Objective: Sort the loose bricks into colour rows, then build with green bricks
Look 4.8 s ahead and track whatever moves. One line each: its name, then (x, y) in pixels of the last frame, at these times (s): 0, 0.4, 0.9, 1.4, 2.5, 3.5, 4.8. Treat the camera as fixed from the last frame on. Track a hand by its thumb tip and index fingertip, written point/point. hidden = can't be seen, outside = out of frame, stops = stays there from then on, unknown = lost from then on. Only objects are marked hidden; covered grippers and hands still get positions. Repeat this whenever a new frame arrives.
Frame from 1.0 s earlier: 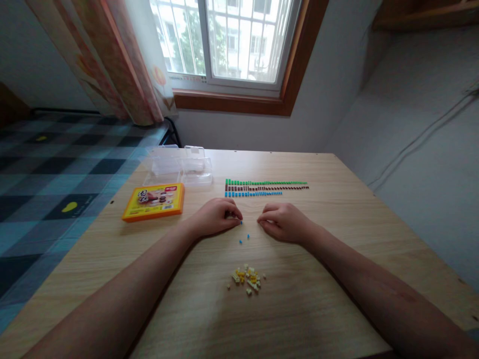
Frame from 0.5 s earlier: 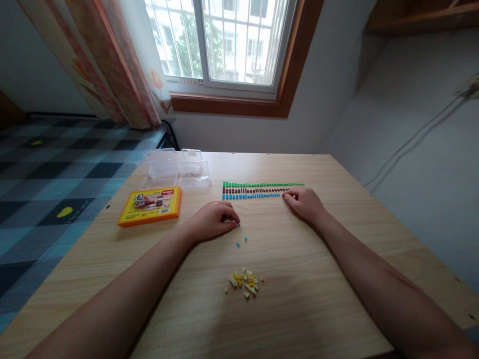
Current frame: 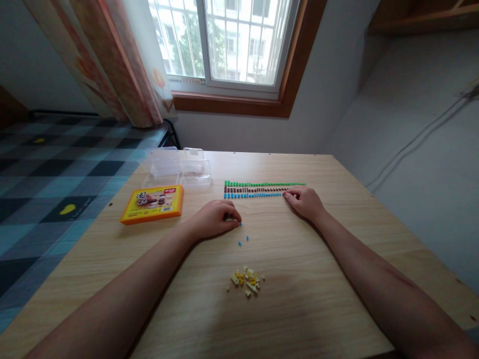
small blue brick: (240, 224) (240, 224) (240, 224) (243, 225) (286, 195) stops
left hand: (235, 223)/(240, 225) (235, 223)/(240, 224) (236, 222)/(240, 224) (234, 220)/(234, 221) (233, 220)/(236, 221) (234, 221)/(237, 222) (238, 245)/(243, 243)
right hand: (286, 194)/(283, 197) (286, 193)/(282, 196) (287, 192)/(282, 192) (251, 229)/(242, 228) (288, 194)/(283, 195) (287, 194)/(283, 196) (253, 236)/(250, 240)

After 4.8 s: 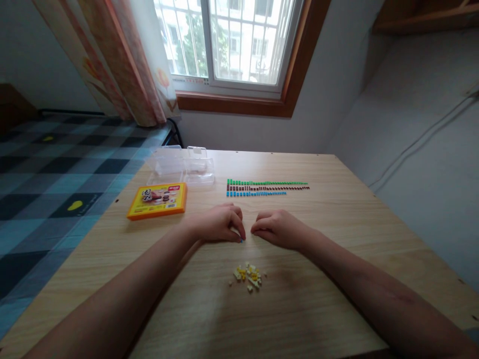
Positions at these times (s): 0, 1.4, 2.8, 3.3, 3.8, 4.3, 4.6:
small blue brick: (251, 233) (288, 194) stops
small blue brick: (242, 240) (242, 231) (242, 231) (242, 231) hidden hidden hidden
left hand: (240, 241)/(245, 240) (237, 229)/(240, 231) (237, 229)/(241, 231) (237, 228)/(241, 231) (238, 229)/(241, 231) (239, 227)/(242, 231) (244, 225)/(247, 228)
right hand: (255, 233)/(252, 237) (290, 193)/(290, 197) (290, 193)/(286, 194) (290, 193)/(286, 193) (289, 193)/(286, 192) (290, 190)/(288, 190) (277, 203)/(273, 205)

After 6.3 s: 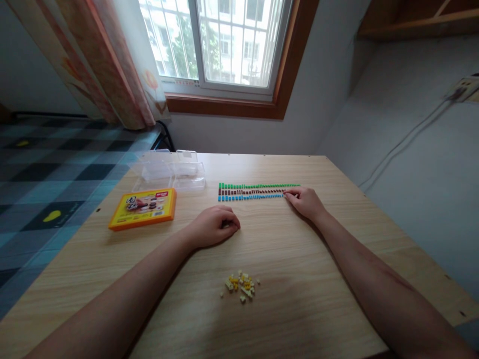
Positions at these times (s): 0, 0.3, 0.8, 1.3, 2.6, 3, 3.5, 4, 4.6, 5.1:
small cream brick: hidden hidden hidden hidden hidden hidden hidden (230, 259) (231, 253) (232, 248)
left hand: (235, 228)/(238, 232) (235, 227)/(237, 231) (233, 228)/(238, 231) (234, 227)/(237, 231) (227, 271)/(219, 267) (229, 280)/(218, 271) (224, 267)/(224, 267) (225, 258)/(229, 263) (230, 249)/(230, 252) (229, 248)/(233, 247)
right hand: (286, 195)/(282, 195) (285, 196)/(281, 196) (285, 196)/(280, 196) (284, 194)/(282, 194) (258, 219)/(268, 229) (252, 241)/(265, 248) (245, 269)/(238, 273) (243, 272)/(238, 276) (244, 268)/(242, 271) (245, 266)/(243, 269)

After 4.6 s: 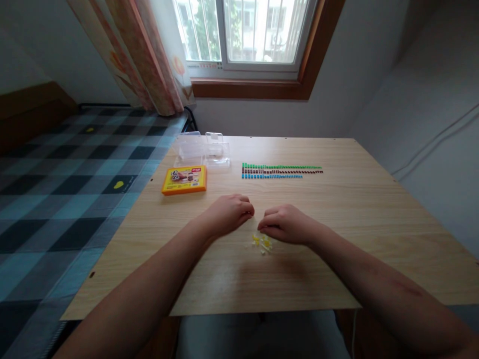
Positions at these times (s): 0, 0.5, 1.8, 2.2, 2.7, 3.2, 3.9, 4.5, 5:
small cream brick: (252, 218) (253, 214) (254, 208) stops
left hand: (251, 215)/(250, 218) (250, 215)/(253, 215) (251, 213)/(258, 211) (255, 228)/(258, 230) (258, 225)/(259, 229) (253, 233)/(252, 234) (254, 236)/(248, 235) (245, 234)/(243, 233) (244, 247)/(243, 237)
right hand: (263, 230)/(260, 233) (263, 229)/(261, 231) (273, 236)/(270, 243) (272, 234)/(268, 237) (277, 227)/(273, 233) (270, 220)/(269, 221) (273, 240)/(266, 244) (271, 244)/(264, 247) (268, 236)/(262, 239)

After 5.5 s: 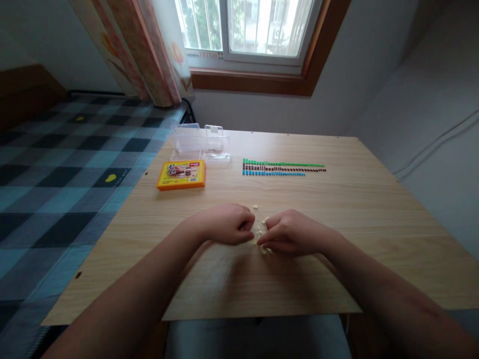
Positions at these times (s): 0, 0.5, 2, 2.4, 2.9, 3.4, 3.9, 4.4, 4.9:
bunch of cream bricks: (263, 238) (263, 237) (266, 238) (267, 238) (267, 238) (268, 238) (266, 234) (266, 231) (265, 227)
left hand: (249, 237)/(241, 235) (250, 240)/(242, 235) (260, 228)/(247, 229) (263, 246)/(250, 232) (263, 247)/(250, 233) (262, 244)/(250, 234) (255, 231)/(247, 231) (264, 244)/(251, 234) (248, 239)/(247, 235)
right hand: (269, 246)/(261, 249) (269, 247)/(262, 251) (279, 238)/(270, 243) (282, 237)/(273, 244) (282, 239)/(270, 246) (283, 237)/(271, 243) (278, 233)/(268, 238) (279, 242)/(267, 250) (278, 244)/(269, 252)

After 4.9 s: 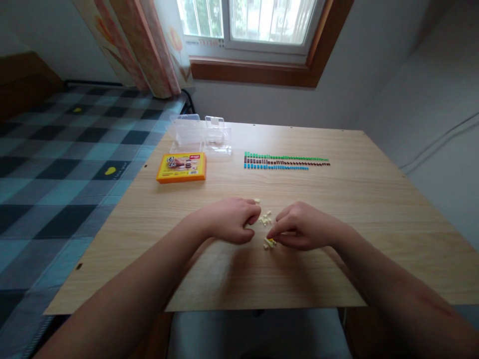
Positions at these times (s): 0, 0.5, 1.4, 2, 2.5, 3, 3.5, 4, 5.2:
bunch of cream bricks: (266, 220) (267, 221) (267, 220) (267, 220) (271, 231) (272, 233) (275, 230) (267, 223) (265, 221)
bunch of yellow bricks: (271, 241) (270, 236) (265, 235) hidden hidden hidden hidden (258, 237) (258, 237)
left hand: (249, 233)/(248, 228) (265, 247)/(256, 225) (263, 224)/(253, 221) (262, 233)/(253, 222) (271, 244)/(262, 227) (276, 248)/(271, 226) (271, 226)/(264, 223) (253, 224)/(263, 228) (255, 200)/(252, 198)
right hand: (280, 237)/(270, 245) (277, 230)/(267, 237) (278, 237)/(266, 243) (282, 234)/(273, 240) (290, 226)/(279, 231) (285, 225)/(278, 231) (287, 225)/(279, 229) (284, 230)/(272, 236) (294, 219)/(284, 217)

